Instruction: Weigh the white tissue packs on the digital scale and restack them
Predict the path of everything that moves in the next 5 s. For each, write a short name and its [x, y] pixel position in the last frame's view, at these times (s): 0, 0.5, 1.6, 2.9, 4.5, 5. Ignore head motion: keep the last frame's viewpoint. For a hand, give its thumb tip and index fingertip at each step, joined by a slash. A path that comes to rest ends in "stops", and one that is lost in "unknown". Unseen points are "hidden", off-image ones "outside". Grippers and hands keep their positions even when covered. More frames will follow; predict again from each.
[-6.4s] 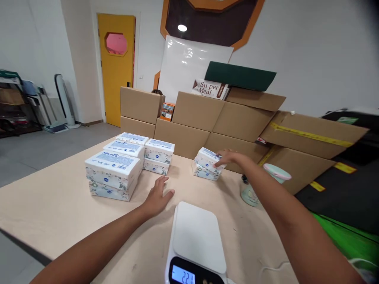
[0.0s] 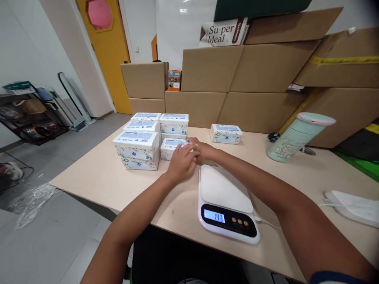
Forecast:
white tissue pack: [226, 133] [226, 133] [226, 133] [226, 133] [227, 168] [227, 172]
left hand: [195, 161]/[200, 155] [188, 159]/[194, 156] [173, 144]/[170, 140] [184, 152]/[185, 160] [187, 154]/[188, 163] [202, 159]/[226, 160]
right hand: [187, 160]/[184, 142] [189, 157]/[186, 144] [183, 155]/[185, 143] [205, 129]/[208, 124] [238, 179]/[227, 146] [233, 186]/[224, 160]

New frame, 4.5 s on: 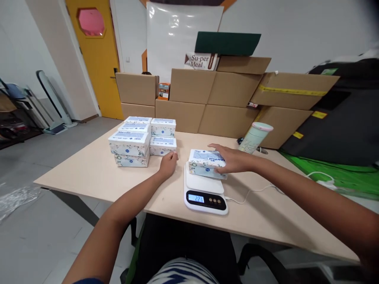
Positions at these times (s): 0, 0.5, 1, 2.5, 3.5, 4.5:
white tissue pack: [207, 163] [206, 166] [205, 166] [209, 166] [209, 166] [166, 138]
left hand: [175, 153]/[176, 161] [187, 154]/[205, 156] [185, 152]/[198, 152] [171, 148]/[175, 147] [175, 147]/[181, 144] [185, 167]/[184, 158]
right hand: [214, 171]/[206, 147] [210, 176]/[204, 157] [231, 153]/[213, 154] unknown

